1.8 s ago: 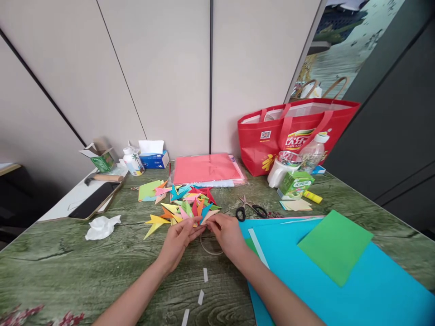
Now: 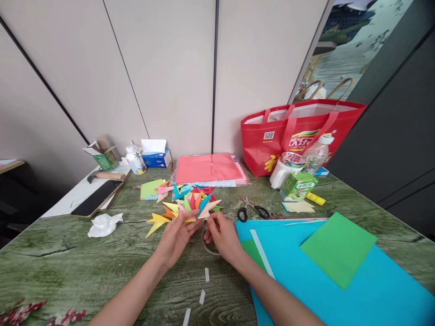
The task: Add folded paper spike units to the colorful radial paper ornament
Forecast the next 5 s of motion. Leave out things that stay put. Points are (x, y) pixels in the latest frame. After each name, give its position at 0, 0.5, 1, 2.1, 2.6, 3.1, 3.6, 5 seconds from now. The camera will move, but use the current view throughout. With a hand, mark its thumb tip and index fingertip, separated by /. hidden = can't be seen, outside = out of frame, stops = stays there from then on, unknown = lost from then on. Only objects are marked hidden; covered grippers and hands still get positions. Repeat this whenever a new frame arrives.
colorful radial paper ornament: (196, 206) (178, 197) (178, 198) (181, 200) (181, 199) (181, 200) (177, 198) (188, 204)
pale green folded paper spike: hidden (198, 219) (198, 219) (198, 219) (198, 219) (198, 220) (198, 216) (209, 212)
green folded paper spike: hidden (213, 208) (213, 208) (218, 199) (209, 206) (209, 204) (209, 204) hidden
left hand: (183, 211)/(198, 211) (166, 202)/(180, 201) (177, 210)/(185, 207) (179, 211)/(188, 207) (179, 213)/(188, 206) (179, 212)/(188, 204) (174, 206)/(183, 202) (182, 212)/(196, 210)
right hand: (208, 219)/(209, 225) (189, 273)/(189, 273) (212, 230)/(208, 230) (219, 212)/(218, 211) (218, 211)/(215, 207) (208, 228)/(202, 227) (212, 222)/(201, 220) (211, 213)/(210, 210)

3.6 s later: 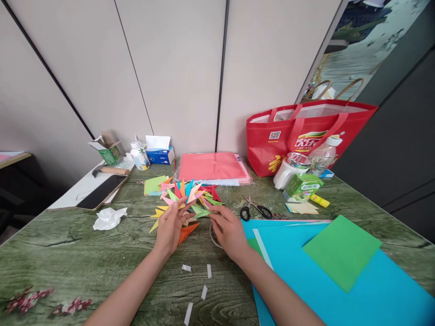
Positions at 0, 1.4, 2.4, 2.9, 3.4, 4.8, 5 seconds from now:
colorful radial paper ornament: (182, 195) (193, 201) (198, 203) stops
pale green folded paper spike: (203, 213) (215, 209) (217, 208) stops
left hand: (179, 202)/(188, 198) (187, 208)/(200, 207) (194, 216)/(206, 216) (195, 217)/(206, 216) (198, 221)/(206, 224) (204, 224)/(210, 213) (204, 224)/(210, 212)
right hand: (215, 220)/(205, 217) (215, 211)/(214, 208) (215, 212)/(215, 211) (216, 210)/(216, 211) (215, 211)/(217, 210) (215, 212)/(224, 205) (214, 212)/(224, 206)

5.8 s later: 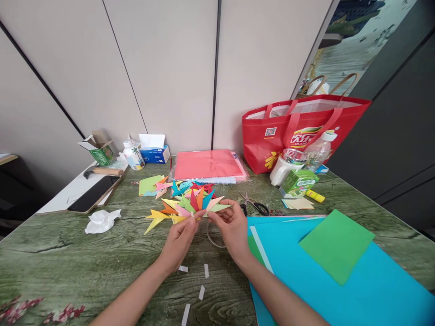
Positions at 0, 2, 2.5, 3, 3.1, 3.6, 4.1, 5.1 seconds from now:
colorful radial paper ornament: (198, 203) (199, 205) (200, 205) (198, 204) (200, 204) (192, 200) (189, 199) (186, 204)
pale green folded paper spike: (217, 208) (220, 210) (220, 210) (219, 210) (220, 212) (208, 204) (206, 204) (200, 212)
white double-sided tape strip: hidden hidden hidden (196, 216) (198, 218) (200, 218) (200, 221) (200, 227)
right hand: (210, 212)/(221, 205) (207, 214)/(209, 213) (207, 214)/(209, 212) (209, 212)/(207, 211) (210, 211)/(208, 212) (202, 219)/(202, 219) (214, 208)/(213, 215) (201, 232)/(200, 224)

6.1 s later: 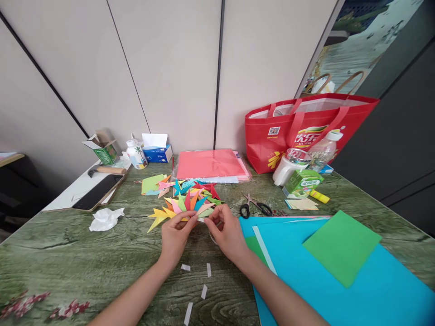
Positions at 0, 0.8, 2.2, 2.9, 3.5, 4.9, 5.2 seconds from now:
colorful radial paper ornament: (190, 205) (191, 205) (193, 204) (190, 204) (203, 202) (199, 249) (198, 247)
pale green folded paper spike: (205, 214) (206, 214) (208, 213) (207, 212) (223, 205) (201, 224) (200, 222)
left hand: (199, 218)/(196, 213) (200, 219)/(197, 214) (197, 216)/(195, 211) (197, 217)/(194, 212) (172, 206)/(163, 188) (207, 230)/(202, 234) (204, 228)/(198, 232)
right hand: (208, 220)/(214, 219) (208, 220)/(214, 217) (209, 219)/(215, 206) (206, 218)/(206, 217) (212, 212)/(213, 216) (203, 226)/(212, 236) (205, 222)/(210, 232)

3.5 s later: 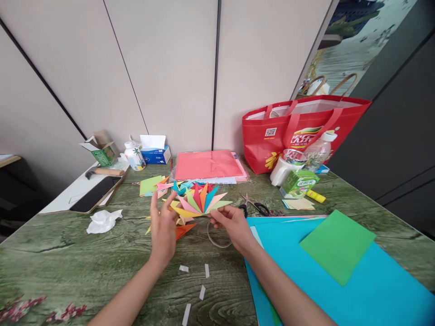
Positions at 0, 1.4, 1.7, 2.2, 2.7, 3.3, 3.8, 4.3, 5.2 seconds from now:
colorful radial paper ornament: (200, 203) (197, 249) (196, 248) (194, 252) (193, 251) (191, 252) (191, 252) (191, 255) (191, 256)
pale green folded paper spike: (220, 206) (199, 225) (198, 223) (199, 227) (198, 227) (198, 228) stops
left hand: (170, 207)/(161, 190) (204, 231)/(200, 235) (202, 229)/(196, 233) (202, 233)/(197, 235) (202, 233)/(196, 233) (201, 233)/(195, 234) (200, 235)/(194, 234) (200, 236)/(196, 237) (201, 237)/(197, 239)
right hand: (210, 213)/(211, 217) (201, 226)/(210, 237) (203, 223)/(208, 233) (203, 232)/(201, 236) (204, 231)/(201, 235) (204, 233)/(203, 237) (206, 232)/(206, 237) (202, 235)/(206, 237) (201, 236)/(207, 238)

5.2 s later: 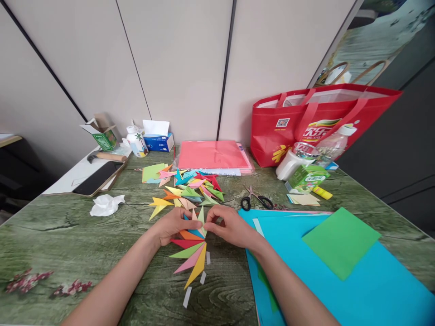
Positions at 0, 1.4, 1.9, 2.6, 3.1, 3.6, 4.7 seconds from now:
pale yellow folded paper spike: hidden (154, 211) (151, 215) (211, 188) (212, 210) (208, 215) (207, 214)
white double-sided tape strip: hidden (236, 300) (229, 294) stops
right hand: (204, 225)/(209, 227) (230, 305)/(216, 307) (158, 210)/(150, 215) (210, 174)/(211, 178) (211, 213)/(210, 205) (209, 216)/(206, 214) (206, 217)/(212, 213)

